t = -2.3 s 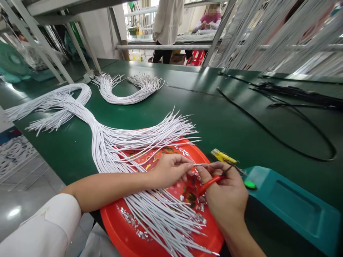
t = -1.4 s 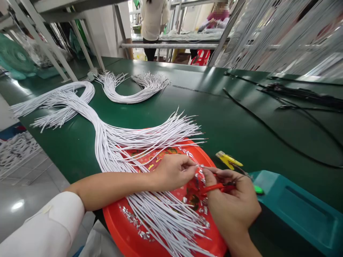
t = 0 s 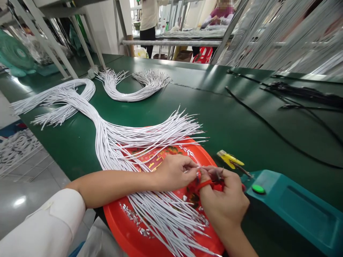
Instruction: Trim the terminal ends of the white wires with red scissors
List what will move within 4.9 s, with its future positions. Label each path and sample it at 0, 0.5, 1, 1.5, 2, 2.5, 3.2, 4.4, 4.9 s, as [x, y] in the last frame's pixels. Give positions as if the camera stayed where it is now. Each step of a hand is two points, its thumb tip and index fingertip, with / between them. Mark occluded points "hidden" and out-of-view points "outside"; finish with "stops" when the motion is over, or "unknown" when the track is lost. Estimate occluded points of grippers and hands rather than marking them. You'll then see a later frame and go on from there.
red scissors: [211, 183] [209, 188] [210, 186] [212, 186] [210, 177] [209, 177] [209, 179] [205, 179] [204, 179]
white wire: [198, 168] [197, 165] [198, 163] [198, 167] [195, 158] [195, 161] stops
left hand: [196, 171]/[197, 173] [193, 161]/[194, 164] [195, 163]/[196, 166] [196, 167]/[198, 168] [194, 157]/[192, 165] [196, 162]/[197, 170] [194, 165]/[199, 167] [197, 166]/[196, 164] [196, 164]/[196, 163]
right hand: [201, 170]/[208, 168] [197, 173]/[203, 173] [197, 171]/[207, 169] [201, 170]/[207, 169] [204, 172]/[210, 164] [210, 173]/[208, 165] [215, 177]/[207, 165] [202, 174]/[206, 171] [200, 175]/[204, 169]

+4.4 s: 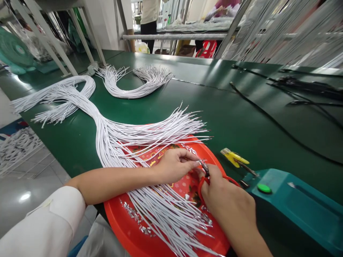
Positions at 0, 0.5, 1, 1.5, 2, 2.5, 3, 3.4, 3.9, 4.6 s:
red scissors: [207, 177] [206, 178] [208, 177] [208, 179] [216, 180] [221, 185] [223, 184] [224, 184] [209, 177] [208, 179]
white wire: [197, 161] [196, 161] [197, 161] [197, 161] [197, 159] [203, 166] [203, 165] [205, 167] [200, 160] [199, 162]
left hand: [199, 164]/[198, 162] [198, 162]/[199, 161] [196, 163]/[197, 161] [194, 163]/[197, 162] [198, 161]/[198, 159] [202, 171]/[202, 169] [199, 168]/[203, 173] [205, 171]/[201, 171] [199, 163]/[203, 165] [197, 163]/[202, 165]
right hand: [204, 173]/[208, 169] [202, 173]/[207, 167] [204, 172]/[210, 170] [206, 177]/[209, 176] [199, 168]/[206, 166] [207, 165]/[214, 164] [207, 164]/[215, 163] [208, 164]/[216, 164] [206, 173]/[207, 162] [207, 176]/[204, 165]

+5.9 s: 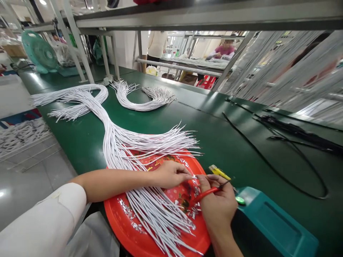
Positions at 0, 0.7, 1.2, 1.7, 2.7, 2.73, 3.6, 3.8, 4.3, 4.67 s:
red scissors: [210, 191] [219, 191] [224, 192] [227, 192] [225, 192] [225, 192] [228, 194] [225, 191] [219, 192] [215, 192]
white wire: [195, 176] [182, 138] hidden hidden hidden hidden hidden hidden hidden hidden
white wire: hidden hidden hidden hidden hidden hidden [204, 176] [202, 174] [195, 175] [194, 177]
left hand: [190, 178]/[191, 179] [185, 141]/[184, 141] [172, 200]/[167, 195] [169, 204]/[168, 200] [161, 196]/[162, 201] [160, 196]/[162, 201] [203, 177]/[200, 181] [200, 175]/[198, 180] [192, 176]/[194, 175] [193, 180]/[193, 183]
right hand: [199, 174]/[207, 177] [209, 173]/[214, 176] [212, 174]/[218, 177] [213, 175]/[219, 177] [212, 175]/[218, 176] [212, 175]/[218, 176] [214, 175]/[219, 177] [211, 175]/[217, 176] [204, 175]/[213, 176] [201, 175]/[208, 177]

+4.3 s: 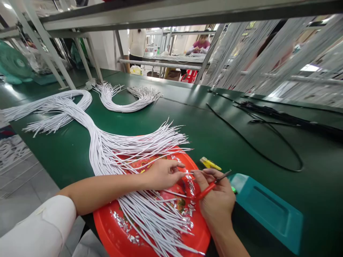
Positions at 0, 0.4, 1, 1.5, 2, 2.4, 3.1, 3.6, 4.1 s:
red scissors: [211, 186] [207, 187] [203, 188] [202, 188] [187, 187] [185, 187] [187, 188] [201, 186] [193, 184]
left hand: [184, 174]/[186, 172] [186, 178]/[186, 181] [183, 176]/[186, 181] [184, 175]/[186, 181] [184, 169]/[188, 170] [183, 171]/[188, 175] [182, 171]/[187, 173] [180, 168]/[184, 170] [176, 176]/[180, 180]
right hand: [195, 171]/[204, 171] [192, 171]/[200, 172] [192, 173]/[197, 174] [193, 171]/[199, 173] [176, 176]/[179, 177] [178, 177]/[178, 177] [176, 177]/[175, 175] [190, 171]/[195, 169] [189, 183]/[184, 174]

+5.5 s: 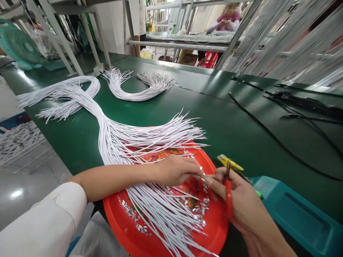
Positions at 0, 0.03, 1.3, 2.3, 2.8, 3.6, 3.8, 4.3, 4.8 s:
red scissors: [228, 187] [230, 188] [221, 185] [223, 185] [219, 186] [230, 186] [209, 185] [200, 186] [200, 187]
white wire: [204, 176] [204, 177] [201, 169] [200, 170] [201, 169] [200, 167] [199, 163] [200, 167] [200, 168]
left hand: [193, 174]/[201, 180] [194, 173]/[203, 181] [197, 170]/[201, 173] [195, 169]/[201, 172] [196, 171]/[201, 173] [199, 169]/[202, 170] [197, 165]/[200, 165] [199, 170]/[204, 173] [198, 170]/[203, 174]
right hand: [202, 178]/[218, 180] [203, 179]/[219, 180] [200, 170]/[219, 177] [206, 169]/[219, 172] [206, 173]/[212, 170] [211, 169]/[221, 173] [195, 173]/[202, 177] [191, 177]/[190, 173] [189, 177]/[190, 175]

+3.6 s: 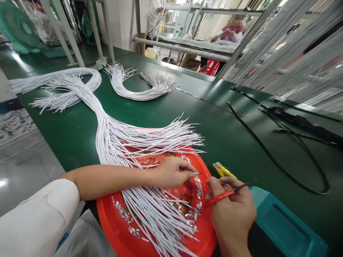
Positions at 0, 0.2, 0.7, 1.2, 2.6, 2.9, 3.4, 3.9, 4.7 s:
red scissors: [225, 194] [205, 192] [195, 192] [195, 192] [199, 189] [206, 191] [208, 188] [232, 195] [214, 195]
white wire: [197, 173] [196, 168] [197, 173] [196, 174] [191, 180] [192, 181] [196, 179] [199, 174] [196, 173]
left hand: [196, 175]/[198, 176] [195, 171]/[197, 171] [196, 176]/[200, 179] [194, 176]/[199, 180] [184, 183]/[184, 185] [188, 184]/[185, 184] [188, 182]/[186, 183] [196, 174]/[196, 175] [193, 172]/[193, 174]
right hand: [208, 176]/[216, 181] [191, 179]/[197, 183] [187, 182]/[186, 178] [185, 182]/[186, 179] [196, 186]/[195, 182] [199, 185]/[200, 186] [196, 180]/[201, 184] [209, 176]/[221, 175] [199, 177]/[211, 181]

